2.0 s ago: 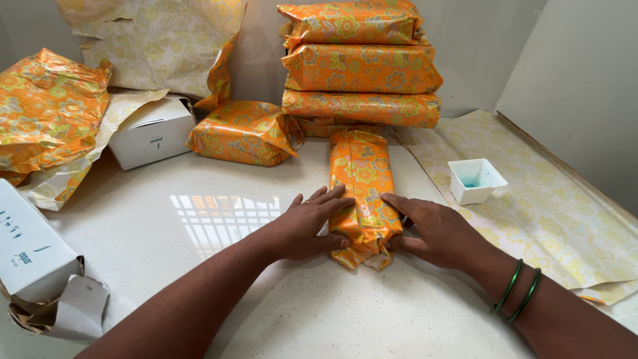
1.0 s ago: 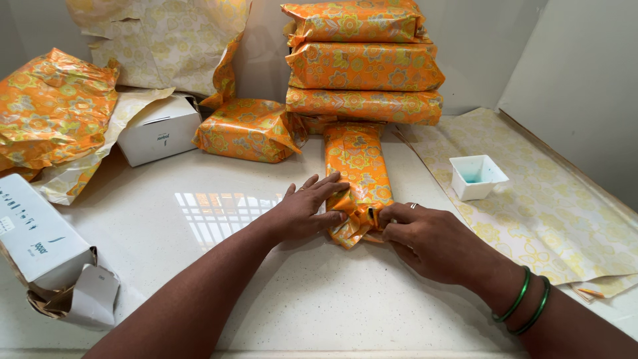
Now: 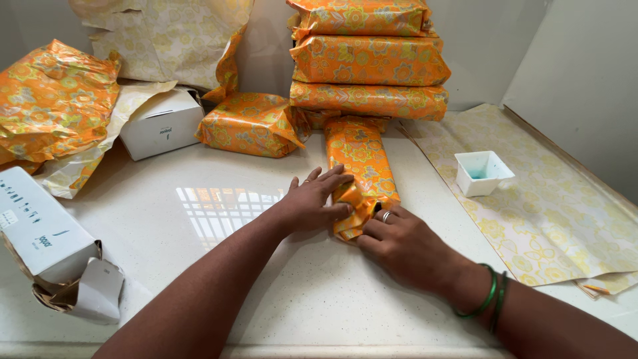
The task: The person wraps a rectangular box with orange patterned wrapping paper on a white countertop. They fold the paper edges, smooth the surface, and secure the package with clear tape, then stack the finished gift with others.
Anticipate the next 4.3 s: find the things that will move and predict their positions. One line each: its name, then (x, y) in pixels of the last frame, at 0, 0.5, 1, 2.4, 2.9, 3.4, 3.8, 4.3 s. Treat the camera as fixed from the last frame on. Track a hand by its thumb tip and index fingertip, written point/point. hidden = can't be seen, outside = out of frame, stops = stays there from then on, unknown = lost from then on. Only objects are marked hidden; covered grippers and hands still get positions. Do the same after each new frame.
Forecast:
left hand: (351, 213)/(351, 178) (360, 209)/(353, 176) (360, 209)/(354, 177) (355, 214)/(356, 192) (352, 214)/(356, 180) (354, 212)/(361, 177) (360, 211)/(362, 186) (355, 211)/(360, 186)
right hand: (373, 247)/(366, 242) (381, 250)/(376, 246) (410, 220)/(404, 168) (382, 213)/(384, 197) (380, 217)/(379, 209) (406, 215)/(400, 187) (389, 210)/(391, 200) (380, 226)/(376, 218)

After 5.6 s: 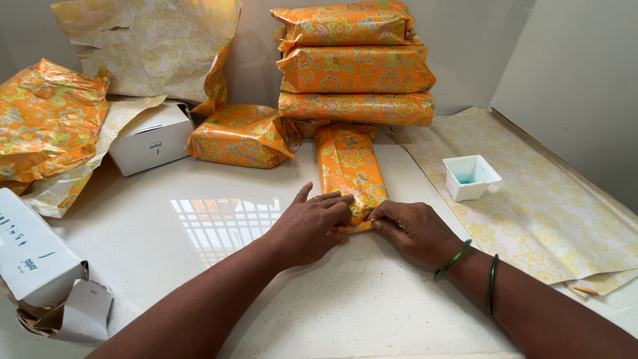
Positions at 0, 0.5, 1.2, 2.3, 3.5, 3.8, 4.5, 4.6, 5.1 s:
long box in orange floral wrapping paper: (352, 178) (350, 177) (352, 177) (351, 179) (360, 224) (358, 226) (372, 226) (375, 226) (396, 238)
left hand: (344, 241)/(345, 221) (346, 212)/(344, 207) (345, 215)/(354, 209) (344, 224)/(341, 208) (308, 218)/(308, 179) (262, 227)/(260, 194) (296, 232)/(299, 203) (294, 233)/(296, 202) (318, 265)/(321, 237)
right hand: (375, 225)/(375, 219) (373, 215)/(381, 209) (372, 212)/(370, 204) (378, 212)/(387, 211) (435, 220)/(409, 194) (436, 217)/(412, 194) (437, 217)/(413, 195) (437, 217)/(413, 194) (443, 203)/(435, 196)

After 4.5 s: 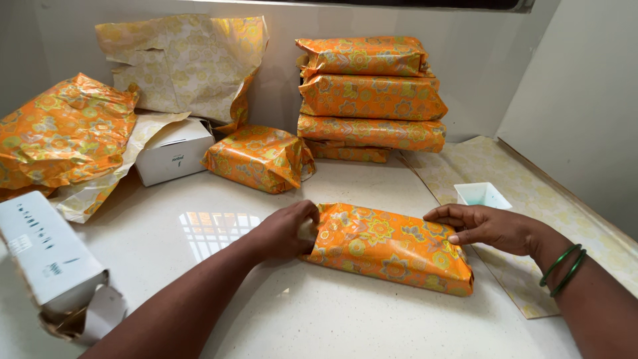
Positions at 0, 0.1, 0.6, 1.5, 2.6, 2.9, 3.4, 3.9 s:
long box in orange floral wrapping paper: (387, 247) (390, 248) (411, 260) (400, 257) stops
left hand: (313, 249)/(316, 220) (311, 250)/(314, 220) (335, 283)/(339, 256) (318, 242)/(306, 233) (323, 243)/(337, 240) (327, 245)/(332, 249) (325, 251)/(324, 237) (335, 269)/(334, 268)
right hand: (451, 242)/(427, 218) (452, 241)/(427, 218) (457, 228)/(449, 220) (456, 231)/(447, 224) stops

